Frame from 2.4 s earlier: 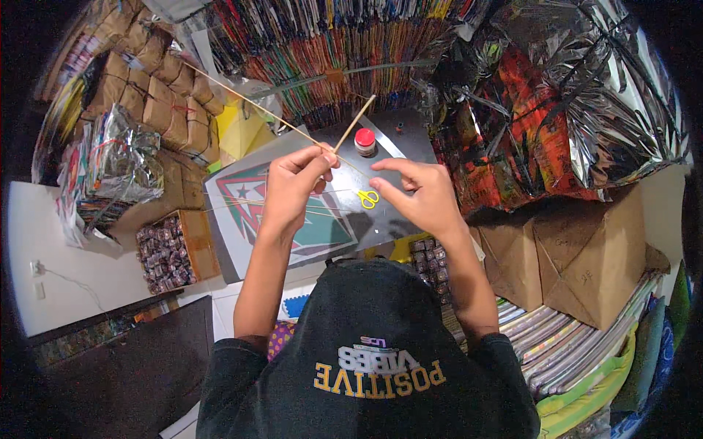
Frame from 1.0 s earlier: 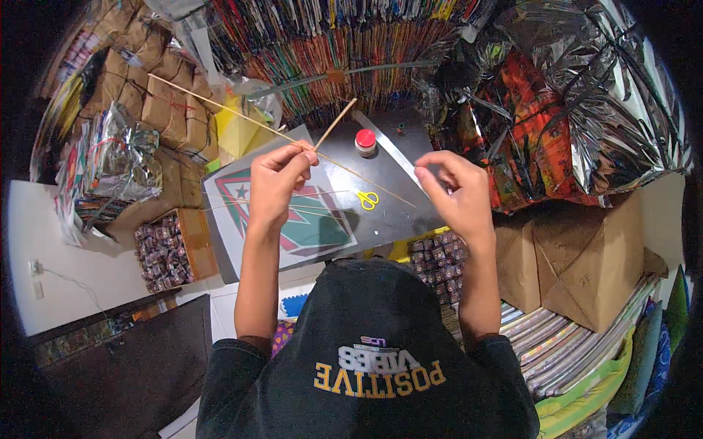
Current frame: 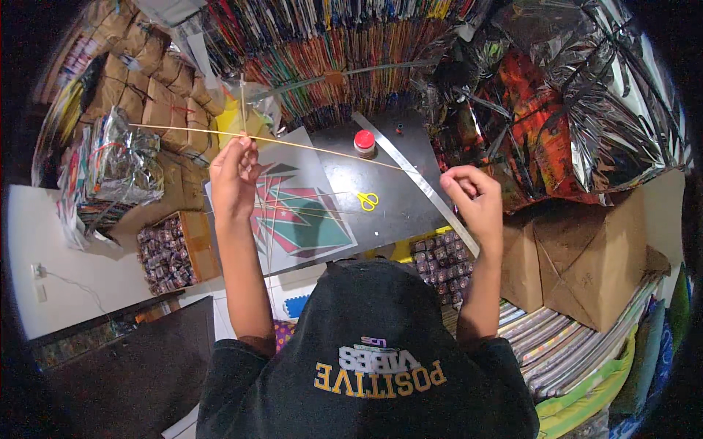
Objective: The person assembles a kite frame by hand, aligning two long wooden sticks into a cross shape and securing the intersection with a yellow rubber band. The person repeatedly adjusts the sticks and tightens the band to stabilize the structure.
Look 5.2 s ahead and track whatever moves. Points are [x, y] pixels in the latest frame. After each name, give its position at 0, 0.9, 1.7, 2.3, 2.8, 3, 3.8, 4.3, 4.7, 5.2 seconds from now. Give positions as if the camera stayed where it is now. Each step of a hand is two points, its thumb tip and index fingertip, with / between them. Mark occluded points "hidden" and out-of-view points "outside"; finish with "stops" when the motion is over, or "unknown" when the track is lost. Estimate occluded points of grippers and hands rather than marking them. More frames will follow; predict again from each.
crossed wooden sticks kite frame: [245, 135] [243, 137] [249, 141] [260, 142] [294, 180] [322, 210] [332, 218] [300, 156] [305, 135] [343, 146]
thin thread: hidden hidden hidden [414, 185] [442, 165] [453, 154] [445, 148] [409, 155] [382, 161] [349, 169]
left hand: [243, 140]/[248, 138] [238, 142]/[242, 139] [247, 146]/[253, 142] [256, 148]/[260, 144] [289, 188]/[287, 186] [311, 217]/[308, 212] [321, 223]/[316, 219] [298, 160]/[299, 165] [301, 141]/[307, 143] [338, 151]/[344, 150]
right hand: [448, 181]/[449, 179] [431, 182]/[431, 178] [439, 180]/[443, 175] [435, 190]/[438, 190] [476, 166]/[478, 163] [485, 149]/[488, 143] [475, 139]/[477, 130] [479, 193]/[479, 192] [413, 239]/[412, 232] [355, 195]/[354, 158]

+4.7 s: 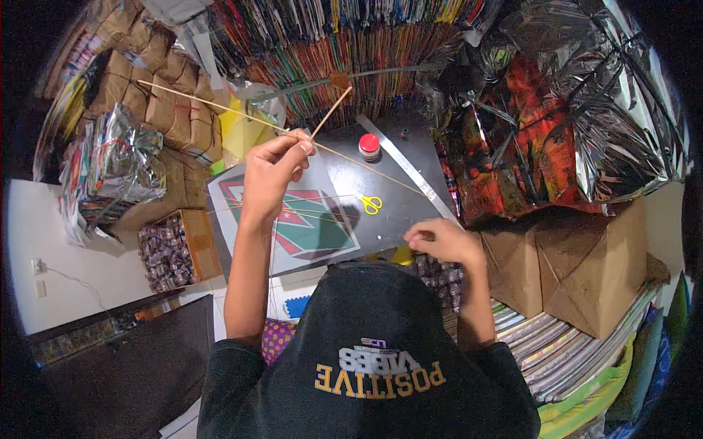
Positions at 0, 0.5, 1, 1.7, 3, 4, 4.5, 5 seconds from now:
crossed wooden sticks kite frame: [311, 139] [349, 151] [339, 171] [311, 154] [354, 198] [364, 206] [302, 138] [359, 201]
thin thread: [387, 167] [355, 174] hidden hidden [406, 177] [403, 157] [412, 149] [421, 141]
left hand: [306, 146]/[312, 148] [344, 156]/[350, 155] [335, 174]/[337, 176] [308, 161]/[314, 166] [349, 199]/[351, 195] [357, 209]/[356, 204] [299, 146]/[305, 149] [350, 199]/[349, 197]
right hand: [416, 244]/[415, 237] [360, 200]/[359, 164] [401, 197]/[394, 195] [414, 217]/[410, 214] [438, 161]/[427, 171] [431, 141]/[422, 149] [385, 230]/[378, 234] [456, 130]/[444, 135]

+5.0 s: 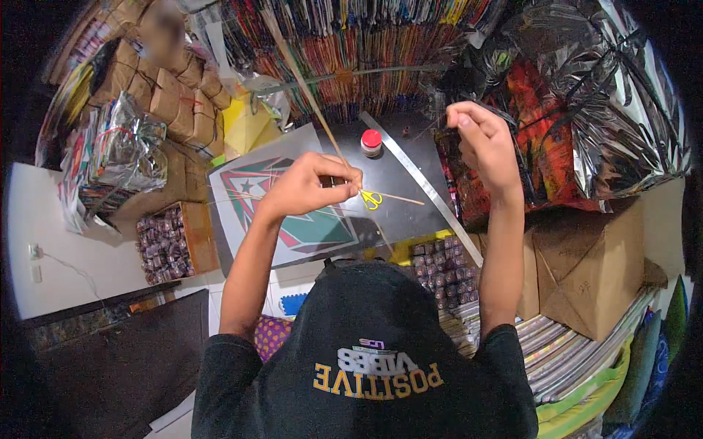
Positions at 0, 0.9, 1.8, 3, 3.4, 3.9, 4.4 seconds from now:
crossed wooden sticks kite frame: [360, 190] [358, 190] [362, 195] [354, 153] [360, 194] [341, 166] [334, 161]
thin thread: [423, 132] [410, 130] [408, 145] [347, 168] [373, 175] hidden hidden
left hand: [351, 187]/[351, 186] [349, 187]/[351, 182] [353, 195]/[352, 189] [346, 159]/[350, 156] [353, 197]/[355, 196] [336, 172]/[341, 176] [331, 167]/[335, 170]
right hand: [456, 122]/[445, 127] [440, 122]/[432, 124] [443, 129]/[433, 137] [356, 184]/[351, 183] [394, 165]/[389, 163] [381, 197]/[372, 201] [372, 207]/[363, 208]

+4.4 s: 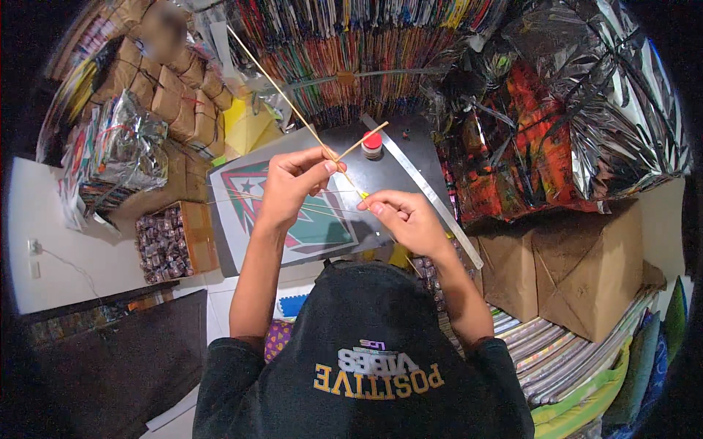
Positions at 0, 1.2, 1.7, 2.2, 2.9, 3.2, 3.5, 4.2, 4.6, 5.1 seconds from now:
crossed wooden sticks kite frame: [336, 160] [350, 182] [321, 129] [355, 189] [336, 143] [355, 189] [318, 137] [355, 185] [317, 138] [350, 162]
left hand: [333, 165]/[337, 169] [343, 182]/[346, 185] [318, 132]/[326, 130] [345, 185]/[347, 185] [332, 149]/[336, 146] [345, 185]/[346, 184] [315, 142]/[323, 137] [344, 183]/[348, 180] [313, 144]/[322, 140] [344, 166]/[348, 167]
right hand: [373, 206]/[364, 207] [424, 149]/[414, 156] [373, 202]/[366, 213] [423, 152]/[415, 159] [364, 212]/[356, 219] [424, 148]/[413, 156] [393, 192]/[386, 199] [412, 155]/[404, 160] [390, 196]/[379, 205] [384, 204]/[375, 206]

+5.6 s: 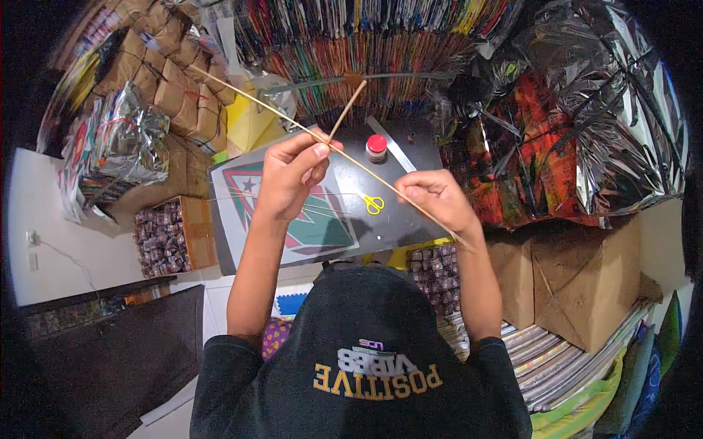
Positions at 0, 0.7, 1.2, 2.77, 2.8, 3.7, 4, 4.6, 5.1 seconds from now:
crossed wooden sticks kite frame: [328, 143] [355, 153] [340, 170] [368, 205] [369, 205] [367, 206] [367, 206] [366, 203] [362, 195]
thin thread: hidden [368, 178] [386, 164] [390, 168] [390, 169] [384, 170] [382, 171] [375, 175] [367, 177]
left hand: [324, 148]/[332, 146] [350, 155]/[354, 154] [334, 174]/[335, 168] [362, 211]/[381, 157] [362, 212]/[381, 157] [360, 210]/[382, 160] [359, 210]/[381, 163] [362, 205]/[363, 182] [359, 199]/[353, 180]
right hand: [406, 193]/[398, 198] [388, 205]/[378, 204] [428, 166]/[421, 161] [404, 174]/[406, 169] [404, 176]/[406, 169] [390, 177]/[400, 151] [389, 177]/[398, 151] [382, 178]/[401, 165] [378, 182]/[378, 172]

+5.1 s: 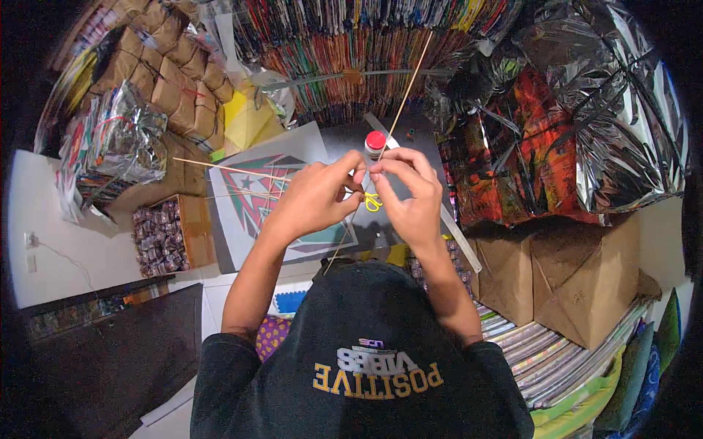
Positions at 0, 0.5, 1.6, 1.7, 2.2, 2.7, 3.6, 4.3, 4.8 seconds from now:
crossed wooden sticks kite frame: [362, 192] [353, 184] [344, 165] [339, 164] [342, 184] [335, 233] [336, 207] [348, 176] [354, 173]
thin thread: [367, 173] [366, 191] [348, 178] [347, 176] [345, 187] [383, 191] hidden hidden hidden
left hand: [359, 196]/[353, 177] [347, 186]/[351, 152] [335, 168]/[343, 142] [332, 167]/[340, 142] [333, 184]/[345, 164] [332, 234]/[341, 222] [327, 206]/[342, 196] [338, 179]/[349, 163] [346, 174]/[355, 161]
right hand: [378, 178]/[378, 168] [385, 201]/[385, 195] [359, 182]/[357, 159] [356, 188]/[349, 175] [356, 187]/[351, 186] [414, 166]/[409, 168] [428, 245]/[430, 245] [395, 194]/[375, 155] [364, 193]/[355, 166]

